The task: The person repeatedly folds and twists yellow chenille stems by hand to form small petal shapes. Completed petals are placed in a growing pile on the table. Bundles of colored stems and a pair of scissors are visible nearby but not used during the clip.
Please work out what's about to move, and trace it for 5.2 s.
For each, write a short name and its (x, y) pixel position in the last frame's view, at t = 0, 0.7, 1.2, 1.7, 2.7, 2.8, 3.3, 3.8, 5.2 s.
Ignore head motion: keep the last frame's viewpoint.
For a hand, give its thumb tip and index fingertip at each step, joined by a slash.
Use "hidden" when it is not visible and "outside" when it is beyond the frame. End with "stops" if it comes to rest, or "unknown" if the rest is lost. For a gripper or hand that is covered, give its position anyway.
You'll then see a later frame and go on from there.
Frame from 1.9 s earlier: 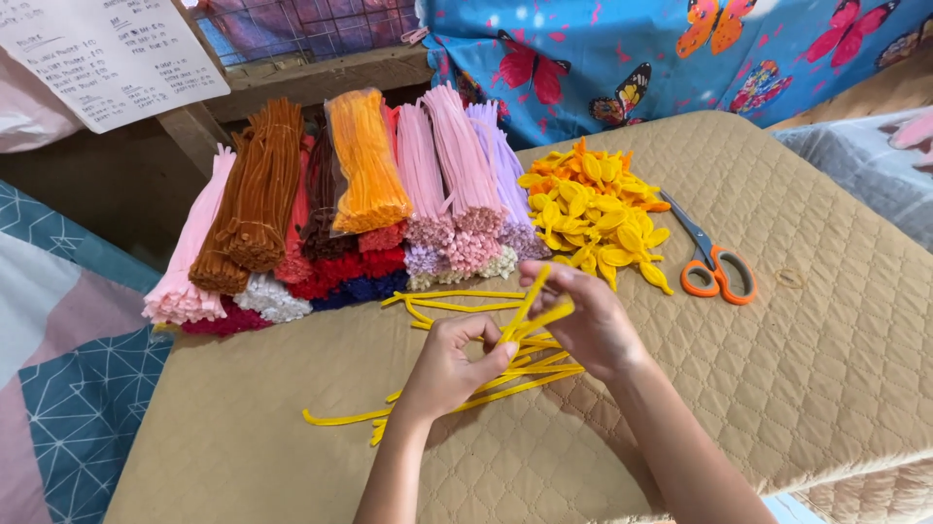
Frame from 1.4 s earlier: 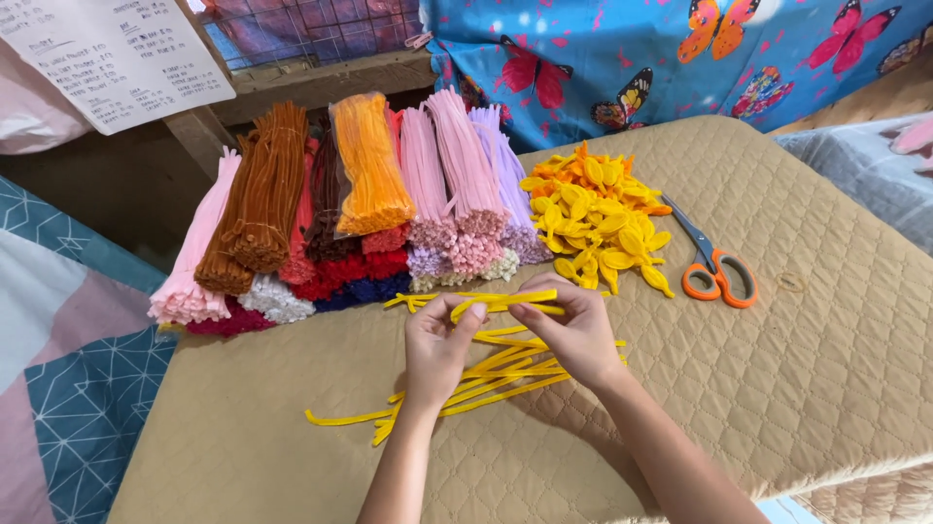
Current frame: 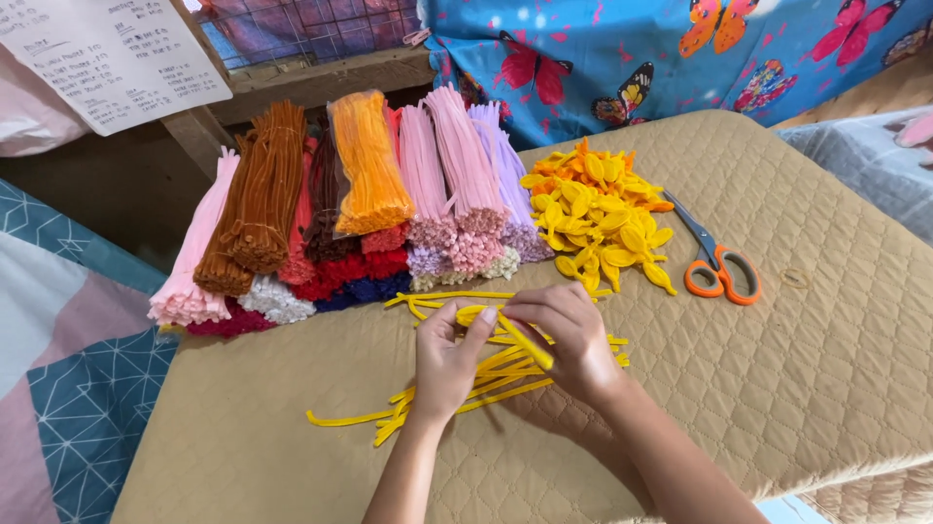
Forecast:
yellow chenille stem: (483, 314) (484, 316) (506, 307) (497, 352) (520, 315) (522, 316) (519, 320) (494, 300) (473, 309)
left hand: (493, 312)/(494, 325) (495, 313)/(499, 322) (511, 314)/(508, 312) (507, 329)/(510, 320) (515, 333)/(511, 331) (520, 334)/(516, 334) (519, 340)/(510, 342) (498, 314)/(489, 331) (492, 307)/(497, 316)
right hand: (510, 318)/(506, 316) (511, 317)/(508, 314) (520, 300)/(517, 309) (505, 340)/(514, 354) (530, 298)/(529, 303) (530, 298)/(528, 304) (530, 299)/(524, 300) (515, 320)/(512, 305) (502, 319)/(501, 309)

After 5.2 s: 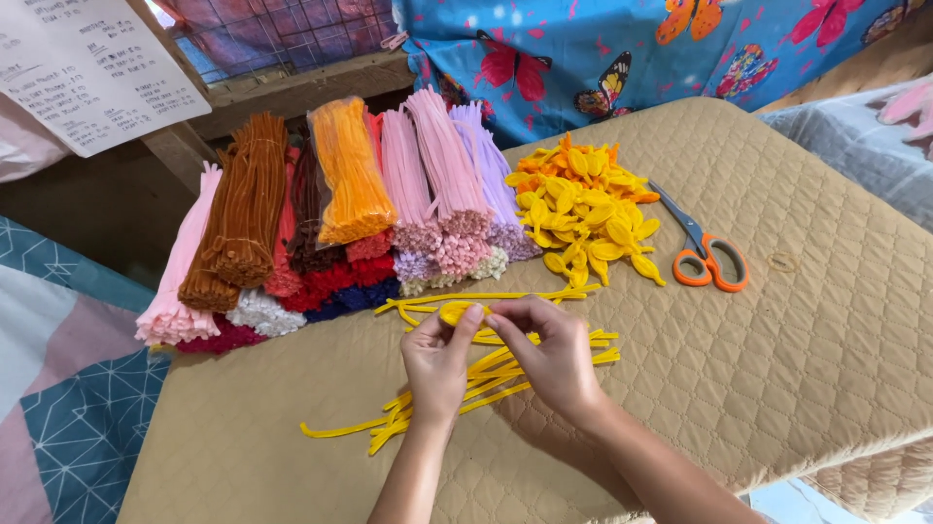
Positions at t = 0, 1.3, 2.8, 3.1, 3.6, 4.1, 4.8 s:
right hand: (490, 320)/(489, 311) (492, 320)/(494, 330) (501, 326)/(496, 320) (503, 327)/(506, 341) (500, 330)/(494, 316) (492, 335)/(496, 313) (496, 333)/(491, 324)

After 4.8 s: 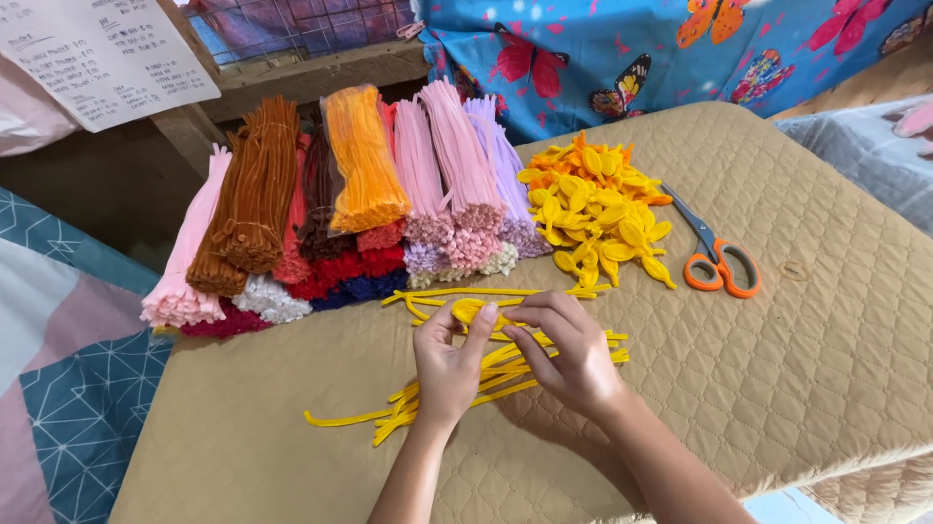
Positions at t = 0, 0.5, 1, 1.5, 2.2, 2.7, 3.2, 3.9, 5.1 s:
yellow chenille stem: (469, 310) (476, 300) (489, 310) (496, 326) hidden hidden hidden hidden hidden
yellow chenille stem: (491, 291) (491, 291) (491, 291) (491, 291) (476, 293) (469, 274) (440, 301) (432, 281) (508, 354)
left hand: (494, 310)/(496, 327) (490, 301)/(491, 313) (508, 318)/(490, 294) (412, 280)/(439, 281) (422, 280)/(432, 270) (449, 282)/(449, 271) (365, 279)/(372, 258) (320, 287)/(321, 267) (499, 295)/(502, 280)
right hand: (509, 329)/(505, 319) (505, 324)/(500, 333) (507, 336)/(505, 340) (528, 330)/(519, 338) (500, 295)/(501, 290) (509, 291)/(502, 283) (495, 321)/(486, 312) (541, 282)/(538, 281) (497, 310)/(506, 280)

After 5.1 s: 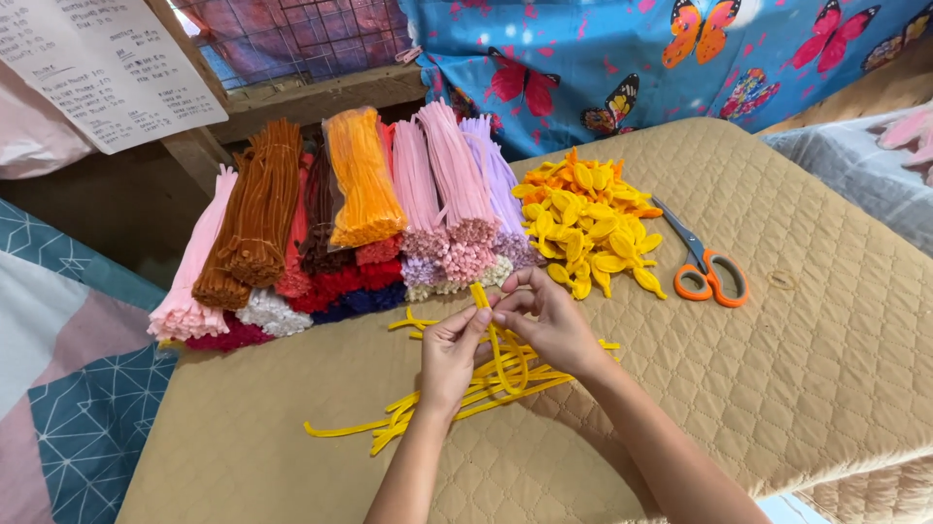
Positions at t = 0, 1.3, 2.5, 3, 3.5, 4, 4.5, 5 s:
yellow chenille stem: (500, 364) (430, 321) (512, 290) (514, 290) (488, 303) (500, 309) (500, 306) (490, 307)
left hand: (493, 308)/(496, 293) (367, 304)/(378, 291) (493, 306)/(490, 299) (485, 303)/(485, 293) (471, 306)/(473, 301) (485, 318)/(486, 314) (483, 316)/(488, 315) (469, 318)/(477, 317)
right hand: (492, 323)/(501, 293) (470, 331)/(471, 329) (503, 288)/(510, 303) (508, 290)/(509, 297) (489, 314)/(491, 307) (497, 315)/(497, 312) (499, 312)/(505, 316) (504, 318)/(486, 320)

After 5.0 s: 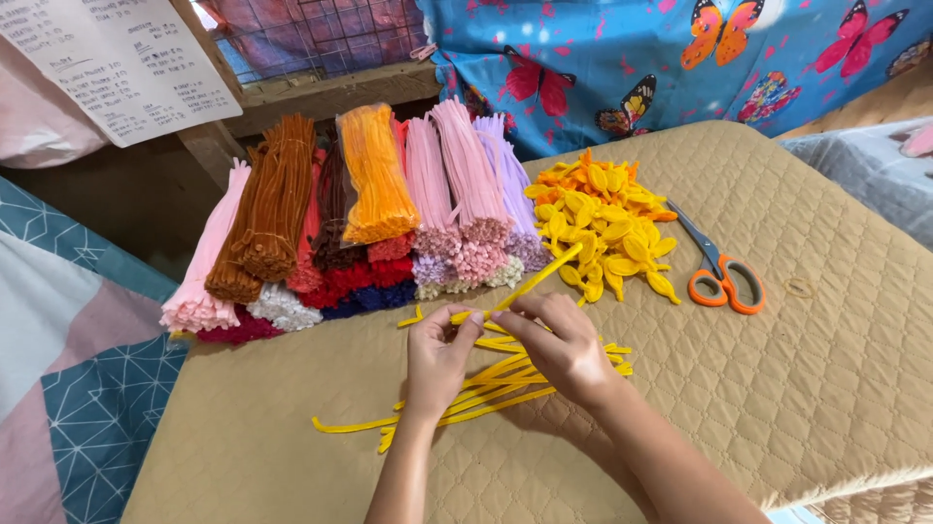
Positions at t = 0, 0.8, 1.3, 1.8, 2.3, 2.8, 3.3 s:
yellow chenille stem: (501, 306) (506, 324) (511, 323) (513, 306) (518, 304) (515, 326) (497, 315)
left hand: (480, 317)/(488, 316) (496, 328)/(494, 328) (499, 329)/(497, 328) (494, 319)/(504, 323) (509, 327)/(503, 310) (508, 337)/(506, 336) (492, 324)/(490, 329)
right hand: (516, 318)/(498, 320) (509, 322)/(519, 333) (510, 319)/(519, 336) (517, 308)/(521, 317) (519, 317)/(530, 322) (521, 317)/(527, 319) (522, 314)/(519, 312)

